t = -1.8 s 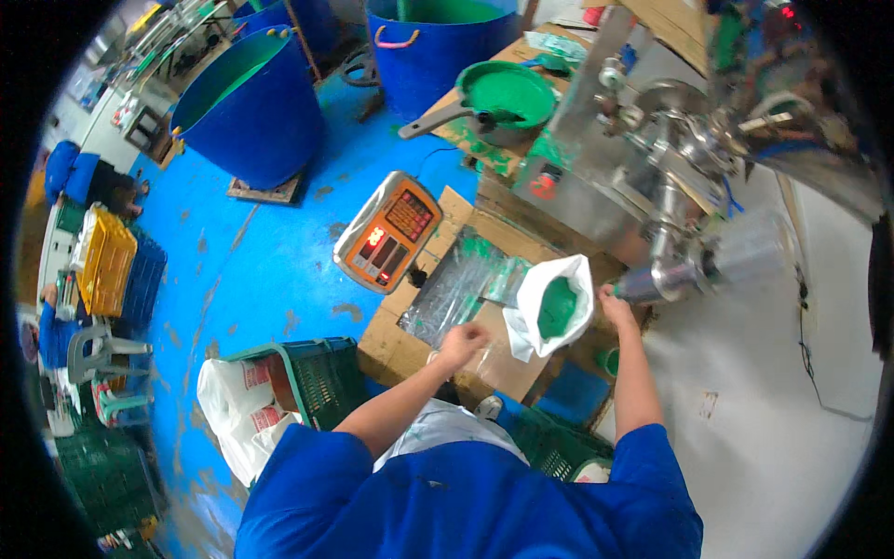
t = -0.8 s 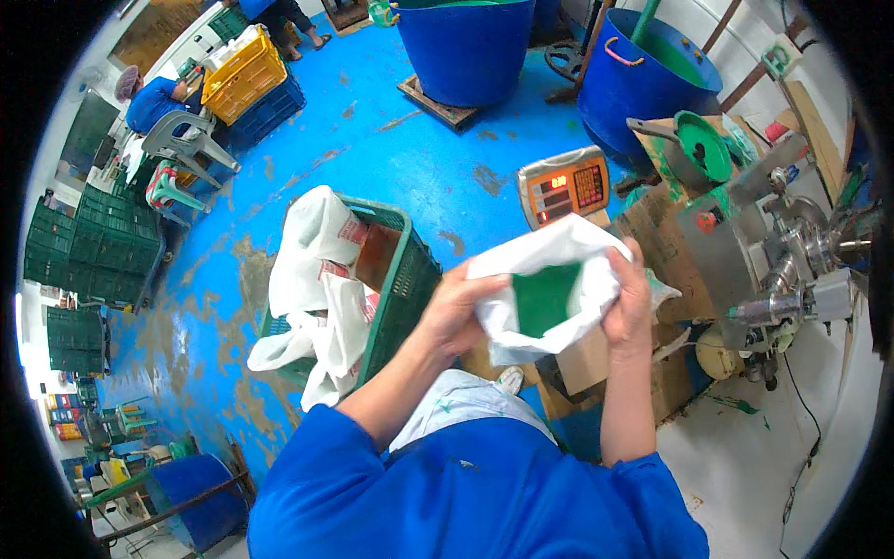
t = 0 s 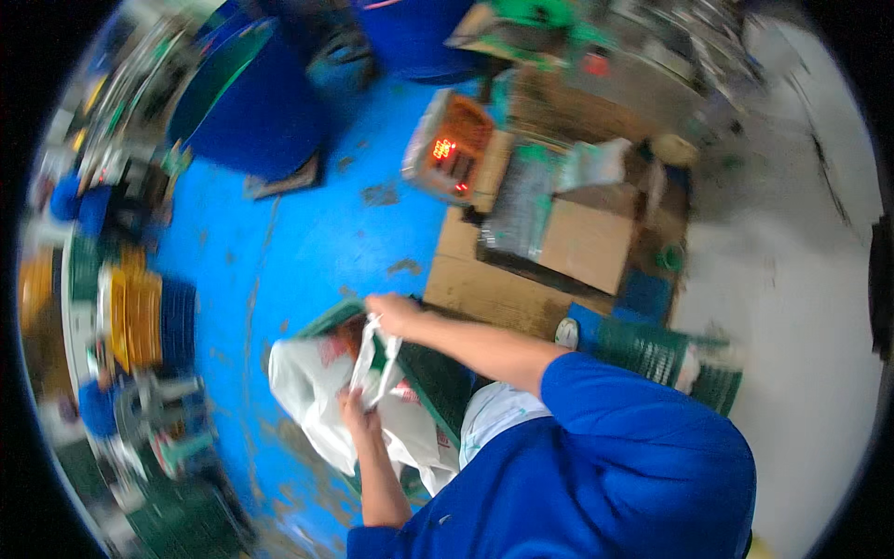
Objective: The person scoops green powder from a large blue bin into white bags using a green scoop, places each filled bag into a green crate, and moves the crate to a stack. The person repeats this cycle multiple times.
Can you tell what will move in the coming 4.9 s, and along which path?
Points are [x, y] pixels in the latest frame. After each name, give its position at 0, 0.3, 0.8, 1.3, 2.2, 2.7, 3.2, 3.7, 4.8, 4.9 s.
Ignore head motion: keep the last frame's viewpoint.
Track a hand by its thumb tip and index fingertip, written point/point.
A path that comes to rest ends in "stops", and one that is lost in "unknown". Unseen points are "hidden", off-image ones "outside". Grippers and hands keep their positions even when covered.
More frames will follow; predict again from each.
white bag: [374, 363] [351, 352] hidden hidden hidden hidden hidden [351, 358] [355, 381] [348, 415]
white bag: hidden hidden [651, 424] [676, 406] [592, 189] [599, 184] [611, 186] [621, 182] hidden hidden
green plastic crate with bags: [384, 405] [384, 405] [384, 405] [384, 405] [384, 405] [384, 405] [384, 405] [384, 405] [372, 414] [358, 439]
left hand: [361, 393]/[355, 389] [330, 398]/[326, 397] [477, 310]/[472, 309] [608, 330]/[603, 323] [585, 143]/[579, 157] [608, 203]/[615, 186] [591, 312]/[588, 309] [471, 385]/[483, 382] [446, 455]/[453, 445] [424, 486]/[433, 477]
right hand: [377, 325]/[377, 319] [420, 315]/[418, 306] [675, 412]/[667, 414] [692, 410]/[687, 398] [649, 174]/[640, 189] [655, 171]/[648, 178] [674, 173]/[652, 170] [633, 255]/[635, 263] [314, 340]/[318, 338] [310, 365]/[314, 363]

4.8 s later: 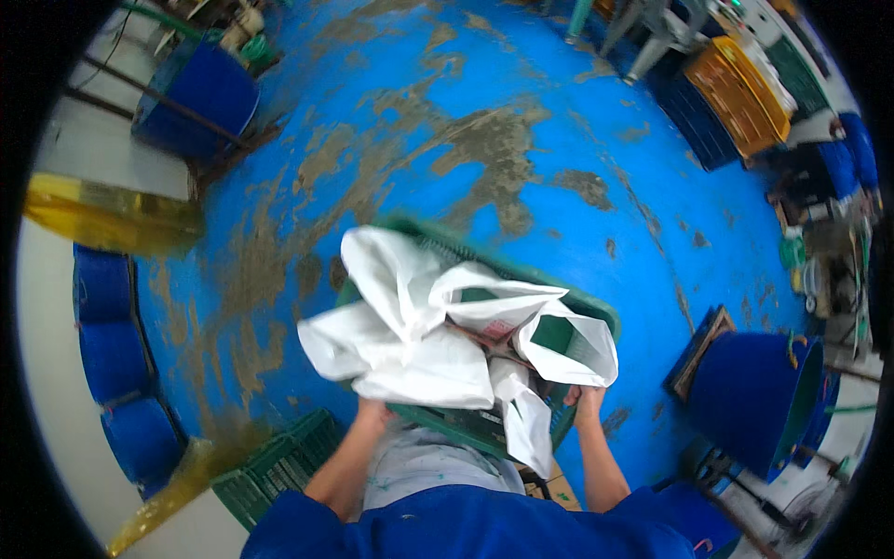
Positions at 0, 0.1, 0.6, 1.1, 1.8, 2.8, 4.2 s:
white bag: [521, 415] [502, 388] [401, 135] [350, 1] outside outside hidden
green plastic crate with bags: [475, 342] [465, 308] [406, 99] outside outside outside outside
left hand: [383, 377]/[385, 378] [365, 333]/[368, 336] [341, 131]/[336, 138] [332, 20]/[326, 24] outside outside outside
right hand: [581, 373]/[578, 376] [569, 352]/[566, 358] [465, 124]/[455, 133] [408, 2]/[423, 10] outside outside outside

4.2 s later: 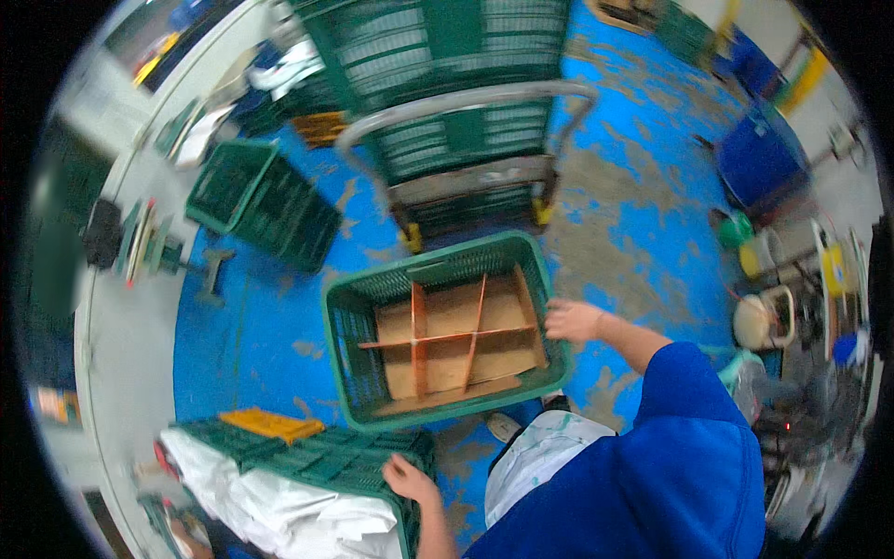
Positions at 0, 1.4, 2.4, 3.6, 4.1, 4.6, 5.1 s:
green crate with cardboard dividers: [447, 333] [694, 93] [653, 16] outside outside stops
left hand: [399, 456]/[395, 460] [649, 94]/[638, 93] [633, 21]/[627, 23] [626, 1]/[625, 2] outside outside outside
right hand: [561, 333]/[554, 332] [708, 144]/[714, 143] [671, 40]/[672, 39] [653, 16]/[650, 16] [667, 15]/[667, 16] [675, 23]/[676, 25] [670, 16]/[671, 19]

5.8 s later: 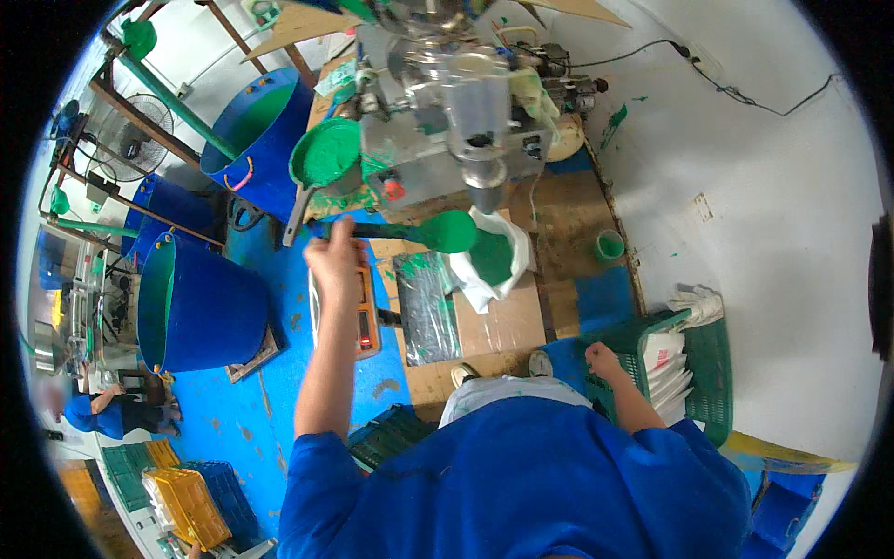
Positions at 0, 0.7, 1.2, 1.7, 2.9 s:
white bag: [490, 259] [490, 259] [490, 259] [497, 256] outside
green scoop with black handle: [405, 232] [439, 278] [305, 176] [318, 186] [318, 186]
left hand: [347, 219]/[349, 233] [380, 308]/[387, 314] [301, 190]/[288, 179] [500, 292]/[496, 286] outside
right hand: [588, 352]/[589, 354] [613, 324]/[612, 324] [554, 246]/[554, 250] [500, 219]/[504, 216] outside

